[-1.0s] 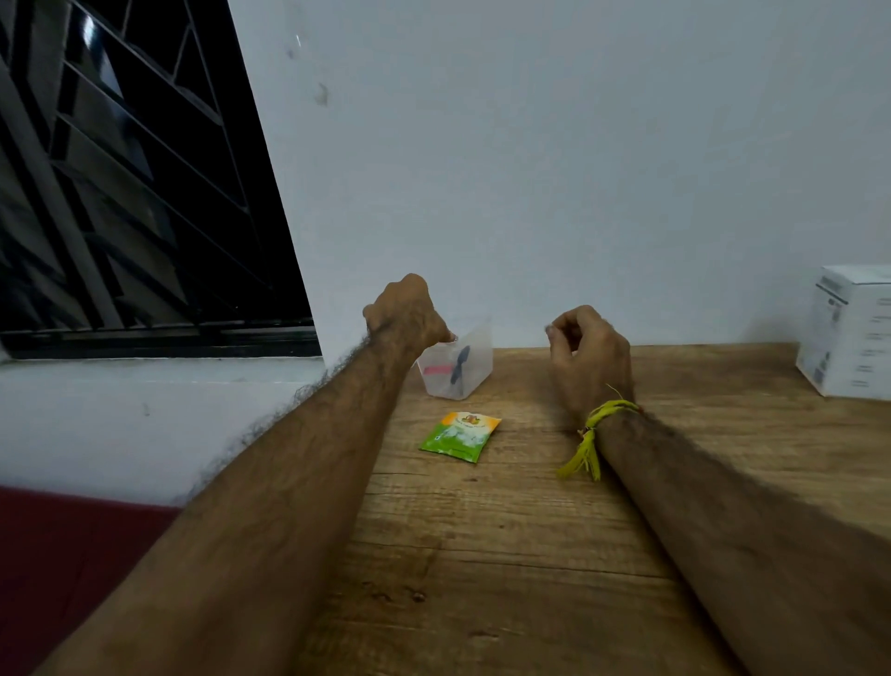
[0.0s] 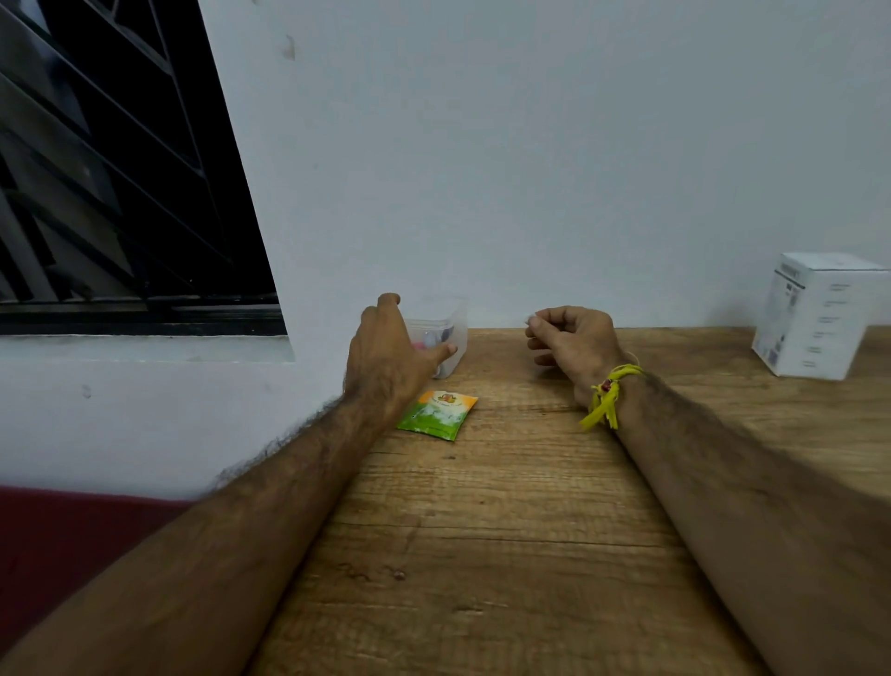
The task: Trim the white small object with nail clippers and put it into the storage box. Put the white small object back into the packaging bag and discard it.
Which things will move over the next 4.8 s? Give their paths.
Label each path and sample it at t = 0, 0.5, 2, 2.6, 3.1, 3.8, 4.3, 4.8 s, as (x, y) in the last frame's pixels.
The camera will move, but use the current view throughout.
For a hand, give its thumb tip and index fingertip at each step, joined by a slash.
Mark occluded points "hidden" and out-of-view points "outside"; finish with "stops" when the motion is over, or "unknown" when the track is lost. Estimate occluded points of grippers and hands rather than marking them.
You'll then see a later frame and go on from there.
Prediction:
green and orange sachet: (439, 414) (439, 414) (505, 383) stops
small white object: hidden hidden (524, 343) (515, 351) (511, 360) (514, 357) (516, 354) (516, 350)
left hand: (454, 341)/(394, 297) (442, 328)/(391, 337) (485, 351)/(513, 338) (498, 352)/(511, 353) (496, 348)/(510, 356) (499, 353)/(509, 352) (504, 357)/(513, 353) (508, 354)/(512, 352)
right hand: (531, 319)/(531, 323) (527, 329)/(528, 331) (529, 345)/(527, 345) (516, 351)/(515, 356) (514, 358)/(512, 360) (534, 328)/(527, 335) (520, 351)/(519, 355) (524, 347)/(522, 352)

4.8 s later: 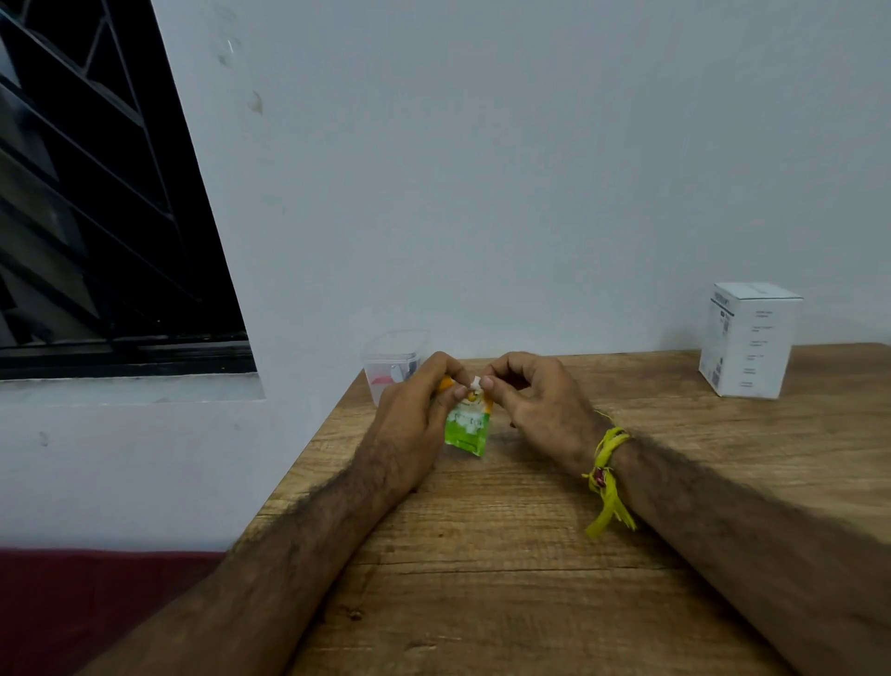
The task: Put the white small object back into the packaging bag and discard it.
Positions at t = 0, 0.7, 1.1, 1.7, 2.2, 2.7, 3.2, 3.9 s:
green and orange sachet: (468, 418) (458, 412) (465, 421) (444, 413) (463, 395) (532, 424) outside outside
left hand: (465, 387)/(469, 385) (474, 418)/(465, 358) (478, 425)/(468, 356) (439, 373)/(426, 361) (443, 377)/(445, 378) (487, 402)/(483, 376) outside outside
right hand: (482, 379)/(480, 384) (476, 382)/(478, 384) (478, 398)/(481, 402) (458, 401)/(449, 413) (476, 376)/(474, 370) (545, 395)/(558, 378) unknown

